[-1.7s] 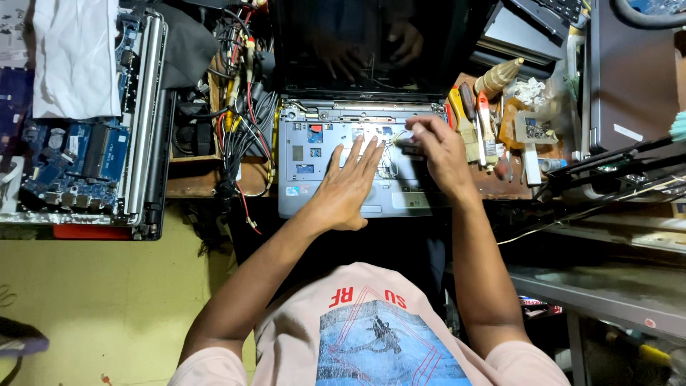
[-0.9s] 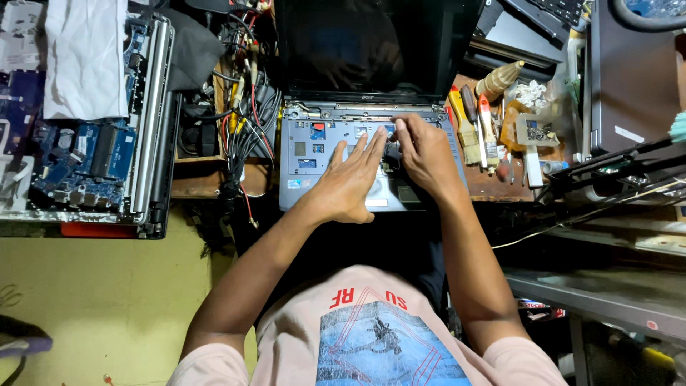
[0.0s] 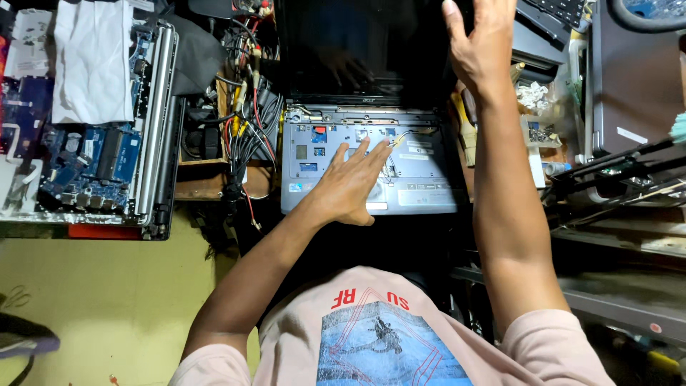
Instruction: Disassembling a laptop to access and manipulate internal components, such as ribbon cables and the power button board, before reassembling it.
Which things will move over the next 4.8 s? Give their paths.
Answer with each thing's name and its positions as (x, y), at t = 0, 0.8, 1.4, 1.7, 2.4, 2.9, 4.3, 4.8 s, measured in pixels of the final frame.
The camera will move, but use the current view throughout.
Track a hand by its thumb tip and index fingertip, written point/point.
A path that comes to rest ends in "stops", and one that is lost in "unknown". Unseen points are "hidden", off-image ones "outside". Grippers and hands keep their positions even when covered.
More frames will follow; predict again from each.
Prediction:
gray Acer laptop: (369, 114) (372, 121) (375, 110) (379, 102) (385, 93) (385, 96) (368, 124) (365, 125)
thin white wire: hidden hidden hidden hidden hidden (388, 181) (397, 243) (397, 243)
left hand: (369, 224)/(389, 147) (372, 223)/(382, 158) (379, 203)/(384, 147) (391, 163)/(388, 132) (397, 146)/(393, 123) (393, 153)/(396, 130) (371, 232)/(377, 186) (391, 219)/(383, 163)
right hand: (450, 2)/outside (492, 71)/(492, 47) (411, 209)/(401, 215) (402, 153)/(403, 155) (389, 140)/(395, 149) (398, 234)/(402, 241) (425, 209)/(426, 208) (391, 154)/(396, 140)

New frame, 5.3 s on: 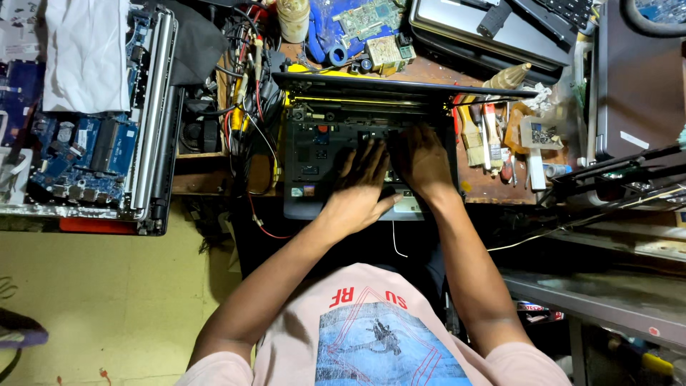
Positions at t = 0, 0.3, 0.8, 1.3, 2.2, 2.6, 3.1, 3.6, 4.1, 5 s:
red-handled screwdriver: (487, 164) (487, 164) (487, 164) (487, 164) (487, 164) (478, 131) (534, 91) (508, 84) (479, 90) (447, 109)
left hand: (402, 199)/(389, 155) (405, 197)/(388, 159) (385, 179)/(357, 137) (381, 176)/(356, 138) (393, 172)/(368, 142) (409, 178)/(395, 144) (409, 175)/(400, 145) (408, 175)/(395, 148) (389, 160)/(396, 147) (390, 163)/(386, 146)
right hand: (391, 154)/(399, 135) (403, 150)/(402, 145) (493, 100)/(485, 67) (484, 55)/(487, 54) (472, 151)/(472, 152) (467, 167)/(471, 173) (503, 143)/(492, 151) (479, 125)/(465, 127) (442, 131)/(437, 132) (428, 142)/(427, 140)

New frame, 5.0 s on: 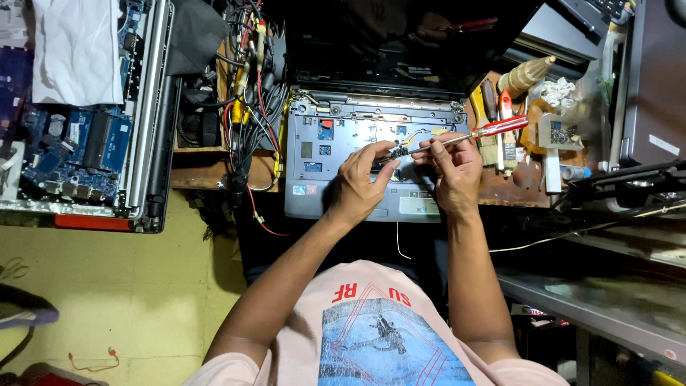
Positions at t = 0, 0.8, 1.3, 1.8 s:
left hand: (397, 163)/(393, 145) (398, 163)/(397, 145) (395, 160)/(400, 155) (386, 154)/(383, 155)

